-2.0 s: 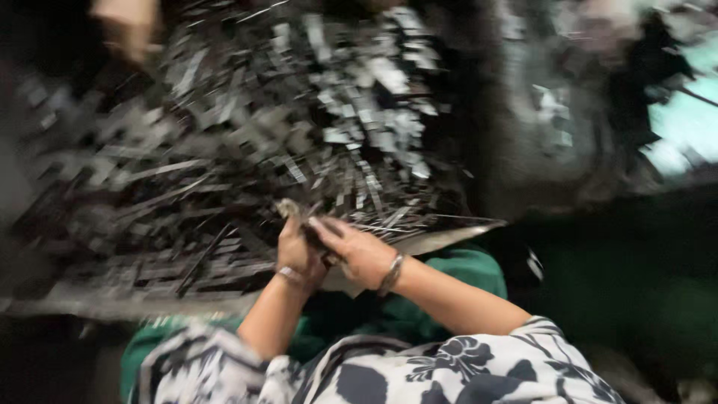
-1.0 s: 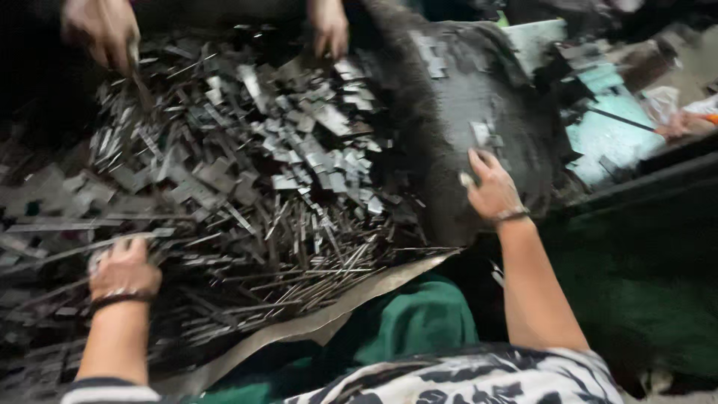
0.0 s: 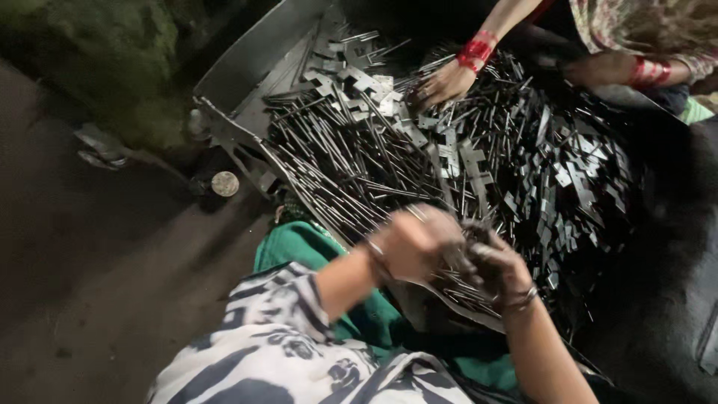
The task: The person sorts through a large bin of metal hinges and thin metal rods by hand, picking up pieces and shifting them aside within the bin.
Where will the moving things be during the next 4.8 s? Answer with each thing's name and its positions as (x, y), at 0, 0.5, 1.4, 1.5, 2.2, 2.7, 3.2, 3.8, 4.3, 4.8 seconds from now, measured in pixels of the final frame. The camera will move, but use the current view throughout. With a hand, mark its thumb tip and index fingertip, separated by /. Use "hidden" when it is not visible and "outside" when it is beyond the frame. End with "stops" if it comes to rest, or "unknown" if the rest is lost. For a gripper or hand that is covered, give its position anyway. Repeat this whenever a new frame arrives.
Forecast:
long U-shaped hooked metal rod: (466, 252) (547, 119) (404, 96) (415, 109) (486, 219) (493, 234) (484, 149) (500, 221) (508, 158) (561, 291)
left hand: (432, 246)/(452, 238) (333, 146)/(322, 117) (347, 144)/(336, 117) (347, 143)/(337, 116) (340, 137)/(329, 111) (338, 136)/(327, 111) (341, 133)/(329, 111) (333, 134)/(324, 112) (327, 134)/(320, 114) (325, 131)/(316, 113)
right hand: (486, 250)/(466, 224) (515, 224)/(529, 162) (422, 145)/(431, 107) (446, 159)/(451, 119) (523, 284)/(529, 233) (511, 289)/(525, 242) (493, 196)/(510, 175) (506, 271)/(527, 228) (541, 207)/(545, 169) (584, 368)/(591, 325)

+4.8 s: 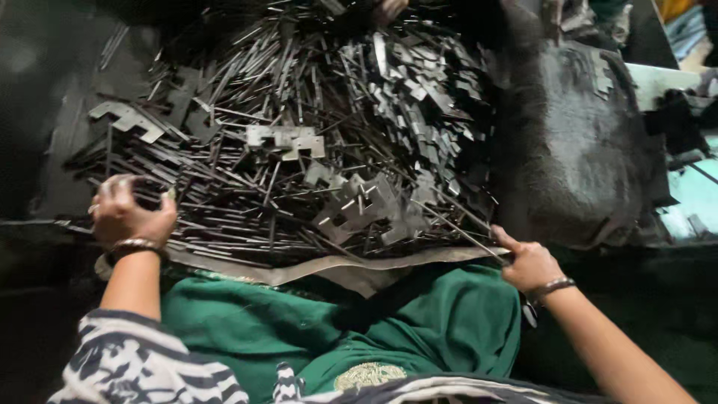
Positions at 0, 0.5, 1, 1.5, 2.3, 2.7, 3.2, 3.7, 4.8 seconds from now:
long U-shaped hooked metal rod: (454, 219) (430, 106) (425, 166) (463, 164) (489, 148) (392, 194) (27, 295) hidden hidden
left hand: (164, 195)/(141, 184) (158, 203)/(135, 198) (159, 201)/(134, 191) (184, 199)/(162, 188) (216, 210)/(202, 188) (273, 209)/(263, 183) (296, 222)/(293, 202) (288, 220)/(281, 196) (300, 179)/(293, 166)
right hand: (506, 263)/(495, 225) (439, 145)/(453, 112) (471, 218)/(470, 170) (478, 210)/(497, 182) (481, 186)/(497, 172) (413, 187)/(422, 162) (192, 248)/(174, 202) (424, 171)/(427, 152) (413, 182)/(406, 161)

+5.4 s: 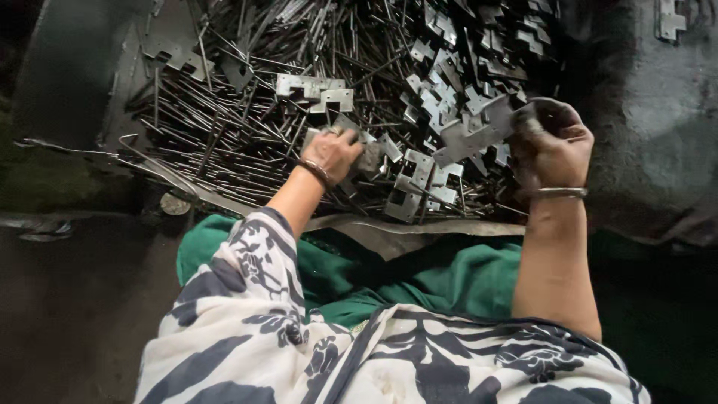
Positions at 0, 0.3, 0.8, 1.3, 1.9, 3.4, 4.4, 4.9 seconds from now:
notched metal hinge plate: (342, 146) (358, 132) (371, 174) (399, 157) (433, 159) (641, 121) hidden hidden
notched metal hinge plate: (476, 130) (480, 163) (443, 155) (411, 161) (443, 158) (648, 122) hidden hidden
notched metal hinge plate: (409, 185) (409, 185) (409, 185) hidden hidden (417, 155) (433, 199) (382, 138)
notched metal hinge plate: hidden hidden hidden hidden hidden (473, 153) (485, 165) (497, 149)
left hand: (344, 152)/(355, 143) (354, 134)/(361, 120) (367, 156)/(387, 147) (363, 132)/(416, 134) (404, 157)/(422, 151) (403, 167)/(420, 141) (426, 199)/(426, 195) (404, 137)/(409, 129)
right hand: (527, 114)/(533, 104) (497, 144)/(485, 140) (445, 178)/(430, 172) (410, 202)/(412, 158) (445, 196)/(453, 156) (480, 158)/(481, 143) (527, 174)/(526, 162) (499, 179)/(509, 145)

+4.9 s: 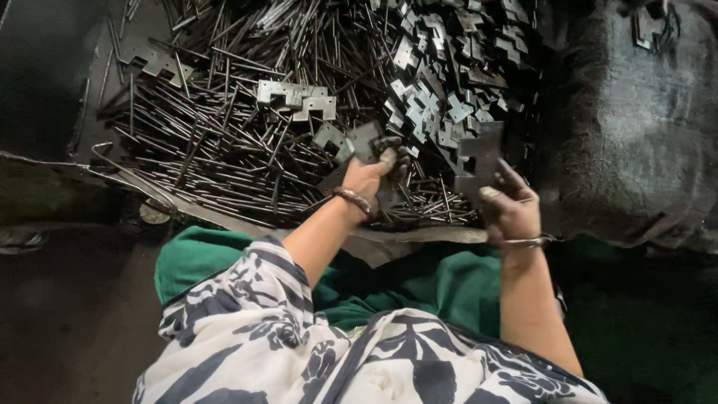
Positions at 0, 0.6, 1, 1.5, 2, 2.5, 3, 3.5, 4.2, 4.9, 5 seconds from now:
notched metal hinge plate: (370, 151) (536, 133) (615, 123) (611, 153) hidden hidden hidden hidden hidden hidden hidden
notched metal hinge plate: (480, 163) (544, 136) (622, 126) (617, 155) hidden hidden hidden hidden hidden hidden hidden
notched metal hinge plate: (360, 170) (370, 166) (358, 162) (308, 124) (369, 187) (332, 162) (444, 149) (612, 127) (610, 131) (610, 131) hidden
notched metal hinge plate: hidden hidden hidden (461, 142) (467, 149) (454, 159) (456, 149) (619, 129) (619, 134) (619, 134) hidden
notched metal hinge plate: (332, 139) (332, 139) (332, 139) (332, 139) (332, 139) (332, 139) (332, 139) (342, 151) (307, 131) (369, 149) (350, 152)
notched metal hinge plate: hidden hidden hidden hidden hidden hidden hidden hidden (473, 147) (491, 151) (465, 153)
left hand: (391, 151)/(396, 143) (392, 186)/(370, 149) (354, 179)/(352, 166) (304, 102)/(316, 97) (365, 191)/(365, 188) (339, 153)/(350, 139) (396, 167)/(385, 157) (340, 149)/(331, 132) (300, 116)/(300, 108) (376, 164)/(385, 156) (369, 154)/(372, 145)
right hand: (483, 191)/(492, 159) (547, 167)/(558, 148) (598, 144)/(615, 124) (446, 169)/(460, 145) (485, 154)/(499, 124) (465, 184)/(473, 167) (461, 174)/(461, 151) (581, 142)/(601, 113) (474, 160)/(466, 139) (484, 184)/(491, 161) (462, 181)/(467, 157)

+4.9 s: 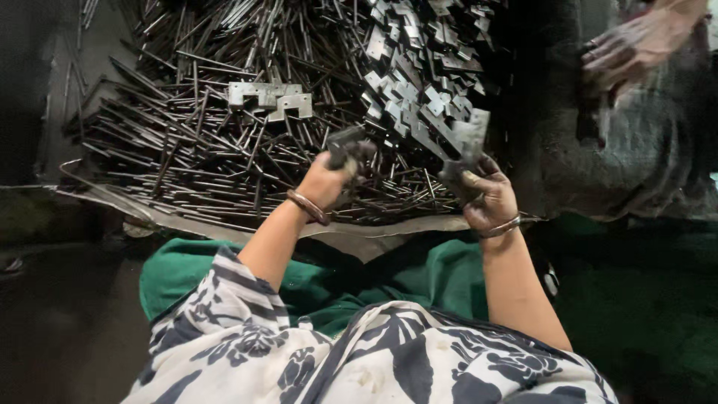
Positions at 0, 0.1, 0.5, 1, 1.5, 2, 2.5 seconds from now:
notched metal hinge plate: (346, 151) (326, 157) (376, 171) (631, 82) (592, 120) stops
notched metal hinge plate: (468, 146) (442, 149) (385, 183) (638, 84) (601, 121) stops
notched metal hinge plate: (258, 94) (258, 94) (258, 94) (252, 102) (262, 92) (239, 106) (278, 124)
notched metal hinge plate: hidden hidden hidden hidden hidden (418, 113) (404, 137)
left hand: (358, 164)/(366, 155) (349, 154)/(352, 145) (399, 165)/(395, 146) (252, 110)/(224, 93) (261, 89)/(259, 79) (275, 107)/(271, 111) (296, 152)/(294, 137)
right hand: (467, 176)/(473, 153) (445, 174)/(449, 150) (404, 201)/(403, 163) (610, 122)/(641, 91) (421, 131)/(430, 95) (408, 137)/(413, 124) (416, 139)/(417, 123)

